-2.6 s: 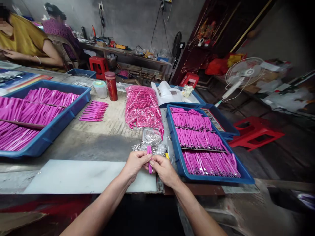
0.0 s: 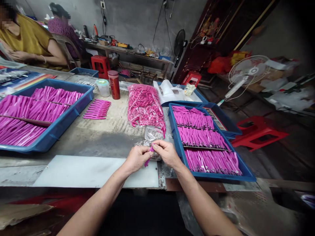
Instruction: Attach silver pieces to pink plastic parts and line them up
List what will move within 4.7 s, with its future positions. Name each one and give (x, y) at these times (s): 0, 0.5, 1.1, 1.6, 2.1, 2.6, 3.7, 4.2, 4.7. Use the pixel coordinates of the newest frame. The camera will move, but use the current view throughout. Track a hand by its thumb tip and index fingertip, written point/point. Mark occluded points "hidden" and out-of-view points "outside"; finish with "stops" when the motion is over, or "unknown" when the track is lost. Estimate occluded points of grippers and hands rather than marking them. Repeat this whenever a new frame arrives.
left hand: (153, 153)/(147, 161) (153, 156)/(147, 164) (153, 156)/(147, 164) (152, 157)/(147, 163) (151, 156)/(147, 164) (149, 155)/(149, 160) (154, 154)/(150, 162) (151, 153)/(154, 154) (147, 157)/(147, 159)
right hand: (153, 146)/(151, 148) (153, 148)/(152, 152) (153, 148)/(153, 152) (153, 149)/(153, 152) (152, 149)/(152, 152) (150, 150)/(148, 154) (153, 146)/(153, 148) (152, 147)/(152, 151) (150, 153)/(149, 159)

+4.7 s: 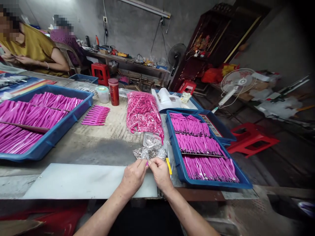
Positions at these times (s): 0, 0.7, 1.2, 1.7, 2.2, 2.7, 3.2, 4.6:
pair of pink plastic legs: (147, 164) (141, 161) (140, 160) (141, 161) (140, 160) (142, 161) (144, 166) (144, 171)
small dark pink plastic cap: hidden hidden hidden hidden (142, 134) (150, 154) (152, 162) (148, 170)
left hand: (147, 165)/(146, 167) (140, 162)/(141, 161) (140, 161)/(141, 161) (140, 162)/(140, 163) (139, 162)/(141, 161) (141, 165)/(142, 162) (143, 170)/(144, 166) (143, 175)/(145, 173)
right hand: (149, 161)/(148, 167) (152, 134)/(149, 134) (132, 131)/(131, 132) (134, 134)/(133, 134) (141, 138)/(139, 132) (152, 148)/(154, 153) (154, 155)/(156, 159) (152, 169)/(150, 167)

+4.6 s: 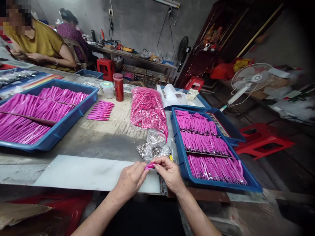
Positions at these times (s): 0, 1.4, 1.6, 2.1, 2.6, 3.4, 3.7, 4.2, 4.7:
right hand: (155, 165)/(154, 163) (154, 172)/(149, 169) (154, 170)/(150, 167) (154, 170)/(150, 167) (162, 154)/(159, 153) (158, 151)/(157, 154) stops

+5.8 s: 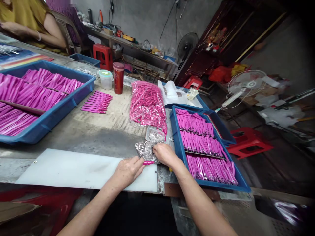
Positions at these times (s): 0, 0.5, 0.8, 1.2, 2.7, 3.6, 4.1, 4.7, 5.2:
right hand: (155, 149)/(155, 152) (156, 149)/(155, 151) (156, 148)/(155, 151) (155, 153)/(154, 157) (151, 161)/(149, 167) (158, 149)/(155, 152) (156, 150)/(155, 152) (157, 150)/(155, 151) (156, 148)/(156, 152)

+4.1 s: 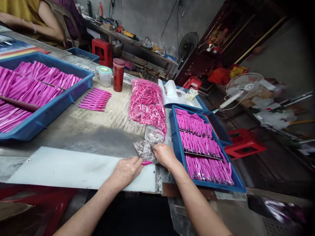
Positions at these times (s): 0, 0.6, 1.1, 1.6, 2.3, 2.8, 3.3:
right hand: (155, 150)/(154, 152) (156, 150)/(154, 151) (155, 148)/(155, 152) (148, 162)/(149, 168) (148, 162)/(148, 167) (148, 160)/(147, 163) (146, 158)/(147, 166)

